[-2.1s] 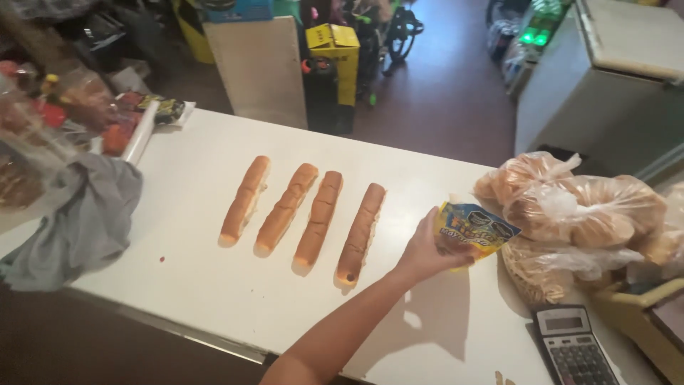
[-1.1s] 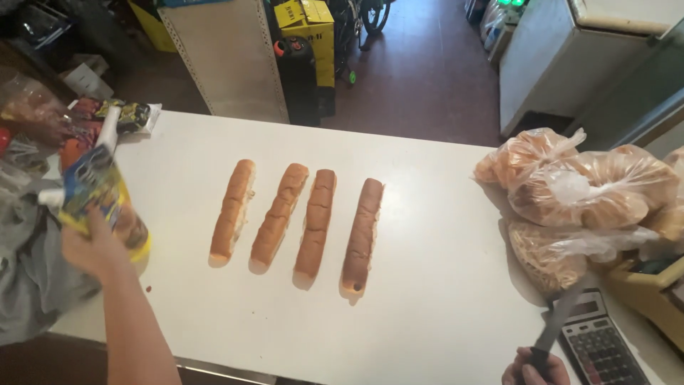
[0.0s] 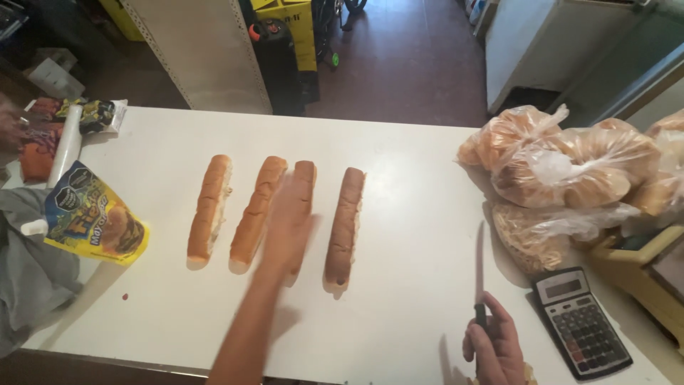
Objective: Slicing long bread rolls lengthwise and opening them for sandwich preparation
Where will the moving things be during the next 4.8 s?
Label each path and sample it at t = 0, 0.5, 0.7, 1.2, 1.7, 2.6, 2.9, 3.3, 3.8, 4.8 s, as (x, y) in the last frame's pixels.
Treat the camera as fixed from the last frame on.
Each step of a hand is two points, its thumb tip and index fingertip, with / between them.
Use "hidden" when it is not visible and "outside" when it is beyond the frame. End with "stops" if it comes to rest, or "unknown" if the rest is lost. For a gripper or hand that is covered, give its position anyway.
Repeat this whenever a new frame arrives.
black-handled knife: (480, 289) (476, 288) (429, 248) (407, 218) (399, 212) (390, 204) (389, 204) (382, 207) (387, 217) (394, 228)
long bread roll with dark-spotted tip: (345, 227) (363, 244) stops
left hand: (321, 198)/(310, 204) (392, 211)/(387, 193) (393, 217)/(380, 187) (393, 210)/(380, 185) (384, 207)/(379, 184) (387, 212)/(379, 187) (390, 212)/(378, 187) (389, 213)/(379, 187) (390, 213)/(379, 186) (388, 241)/(376, 210)
right hand: (476, 328)/(482, 295) (483, 326)/(481, 298) (439, 273)/(432, 250) (416, 239)/(411, 221) (410, 230)/(404, 213) (404, 214)/(394, 201) (396, 217)/(386, 201) (386, 218)/(378, 203) (392, 228)/(382, 212) (415, 245)/(397, 226)

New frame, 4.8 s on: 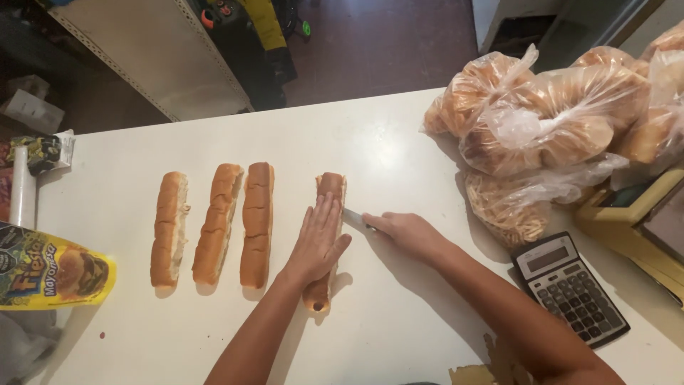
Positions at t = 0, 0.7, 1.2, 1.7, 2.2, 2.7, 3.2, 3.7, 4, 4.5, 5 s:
black-handled knife: (358, 219) (349, 222) (348, 228) (348, 234) (347, 244) (350, 253) (348, 262) (346, 268) (335, 264) (344, 266) (343, 275)
left hand: (352, 236)/(339, 202) (354, 238)/(338, 202) (355, 239)/(338, 202) (355, 237)/(338, 201) (355, 237)/(338, 202) (355, 236)/(338, 202) (355, 235)/(338, 202) (354, 236)/(338, 202) (347, 232)/(338, 201) (344, 261)/(340, 229) (346, 260)/(344, 230)
right hand: (383, 233)/(362, 216) (364, 233)/(350, 218) (362, 240)/(350, 222) (362, 250)/(349, 231) (357, 261)/(344, 240) (359, 266)/(347, 251) (361, 275)/(348, 257) (359, 284)/(349, 268) (343, 277)/(336, 263) (352, 280)/(339, 260) (347, 289)/(337, 272)

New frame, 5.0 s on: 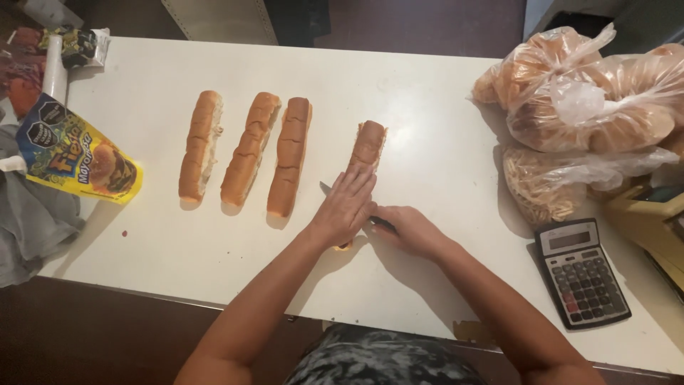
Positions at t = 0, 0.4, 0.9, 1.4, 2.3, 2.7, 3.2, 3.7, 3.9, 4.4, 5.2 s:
black-handled knife: (370, 217) (372, 228) (367, 234) (367, 240) (367, 258) (352, 252) (347, 256) (323, 281) (354, 292) (469, 258) (478, 262)
long bread roll with dark-spotted tip: (356, 185) (357, 185) (358, 184) (358, 186) (357, 186) (357, 186) (356, 187) (357, 186) (355, 186) (360, 189) (366, 198)
left hand: (375, 205)/(377, 177) (377, 205)/(378, 178) (377, 205)/(377, 177) (378, 204)/(377, 177) (377, 202)/(374, 176) (377, 201)/(374, 176) (377, 201)/(373, 175) (374, 201)/(373, 176) (373, 202)/(372, 178) (371, 205)/(350, 188) (340, 195)/(338, 179)
right hand: (372, 231)/(364, 215) (380, 242)/(367, 224) (379, 251)/(366, 230) (384, 261)/(372, 241) (386, 278)/(371, 254) (355, 268)/(350, 248) (350, 272)/(345, 253) (339, 301)/(328, 283) (376, 313)/(362, 293) (472, 285)/(481, 257) (412, 280)/(413, 257)

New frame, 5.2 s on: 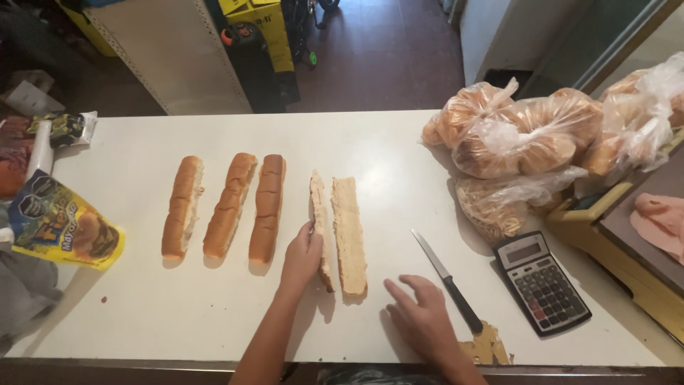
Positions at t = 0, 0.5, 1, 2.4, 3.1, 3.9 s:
black-handled knife: (447, 279) (447, 279) (445, 274) (340, 274) (334, 245) (312, 218)
long bread roll with dark-spotted tip: (340, 235) (339, 236) (351, 237) (393, 218) stops
long brown bread roll: (267, 210) (267, 210) (267, 210) (291, 232) (286, 270) (285, 269)
left hand: (315, 233)/(313, 221) (306, 232)/(296, 219) (338, 238)/(327, 220) (295, 270)/(279, 250) (311, 224)/(297, 202) (301, 223)/(295, 203)
right hand: (391, 307)/(388, 283) (392, 325)/(390, 296) (451, 300)/(458, 277) (351, 298)/(348, 300) (346, 263)/(340, 243) (323, 227)/(315, 216)

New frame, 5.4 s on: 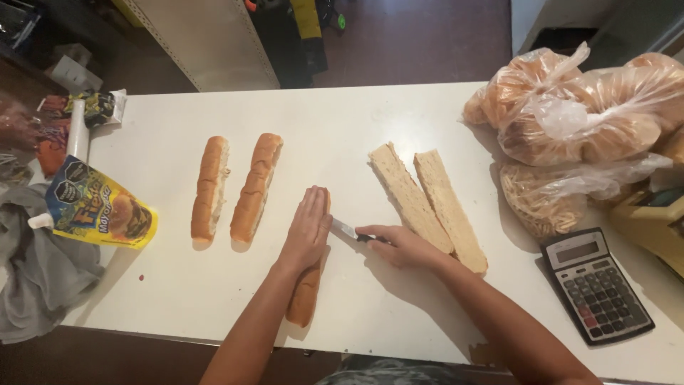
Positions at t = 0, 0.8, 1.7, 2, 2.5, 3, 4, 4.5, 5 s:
black-handled knife: (353, 233) (347, 241) (346, 261) (355, 270) (351, 222) (347, 234) (339, 237) (334, 244) (333, 252)
long brown bread roll: (311, 259) (311, 256) (311, 256) (310, 255) (311, 206) stops
right hand: (371, 243)/(356, 229) (362, 252)/(349, 239) (363, 272)/(348, 256) (372, 286)/(356, 268) (366, 230)/(354, 215) (362, 248)/(349, 230) (352, 246)/(338, 233) (347, 253)/(334, 238) (347, 264)/(333, 246)

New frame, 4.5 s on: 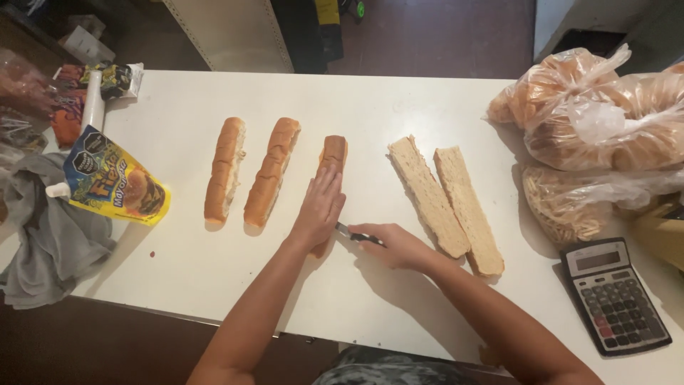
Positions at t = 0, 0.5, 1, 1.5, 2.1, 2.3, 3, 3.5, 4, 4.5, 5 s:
black-handled knife: (349, 234) (349, 242) (339, 234) (348, 250) (339, 253) (340, 260) (326, 315) (379, 295) (417, 268) (402, 265) (396, 261)
long brown bread roll: (327, 196) (327, 197) (322, 200) (325, 201) (322, 201) (323, 201) (323, 201) (325, 198) (347, 203) (359, 211) (361, 210)
left hand: (344, 195)/(341, 174) (345, 196)/(341, 174) (336, 218)/(338, 194) (344, 232)/(345, 208) (346, 234)/(344, 206) (343, 234)/(344, 206) (345, 231)/(347, 205) (326, 206)/(309, 187) (357, 206)/(341, 199) (371, 214)/(352, 197) (363, 213)/(350, 196)
right hand: (362, 244)/(350, 229) (362, 255)/(349, 237) (347, 245)/(336, 228) (360, 260)/(346, 243) (347, 264)/(336, 251) (349, 269)/(337, 255) (338, 321)/(320, 311) (402, 310)/(389, 298) (427, 292)/(421, 269) (415, 293)/(406, 266) (413, 291)/(403, 266)

